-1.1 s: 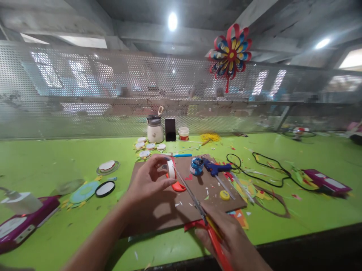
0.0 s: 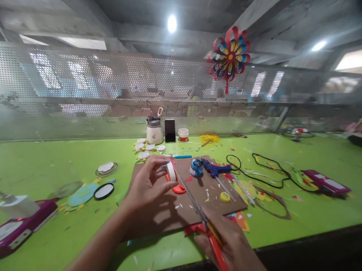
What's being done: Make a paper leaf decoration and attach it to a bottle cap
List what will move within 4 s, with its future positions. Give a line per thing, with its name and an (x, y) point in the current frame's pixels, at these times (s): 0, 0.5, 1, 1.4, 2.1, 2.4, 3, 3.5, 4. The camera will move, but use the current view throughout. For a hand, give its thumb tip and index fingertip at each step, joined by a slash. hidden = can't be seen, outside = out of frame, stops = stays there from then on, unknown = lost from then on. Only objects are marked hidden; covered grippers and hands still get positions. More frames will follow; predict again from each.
red and yellow handled scissors: (203, 218) (203, 218) (203, 217) (205, 218) (217, 212) (213, 179) (205, 178) (205, 179) (215, 184)
white bottle cap: (171, 172) (172, 172) (171, 172) (173, 174) (170, 172) (179, 184) (178, 191) (179, 198) (166, 172)
left hand: (175, 183)/(170, 166) (175, 183)/(171, 165) (174, 183)/(170, 166) (175, 184)/(171, 167) (171, 181)/(173, 163) (178, 196)/(184, 175) (180, 207)/(184, 183) (178, 215)/(185, 189) (160, 175)/(168, 163)
right hand: (199, 236)/(192, 220) (199, 239)/(194, 223) (200, 235)/(194, 213) (201, 235)/(194, 215) (215, 227)/(205, 213) (201, 192)/(199, 176) (191, 187)/(193, 164) (197, 196)/(192, 173) (206, 196)/(199, 180)

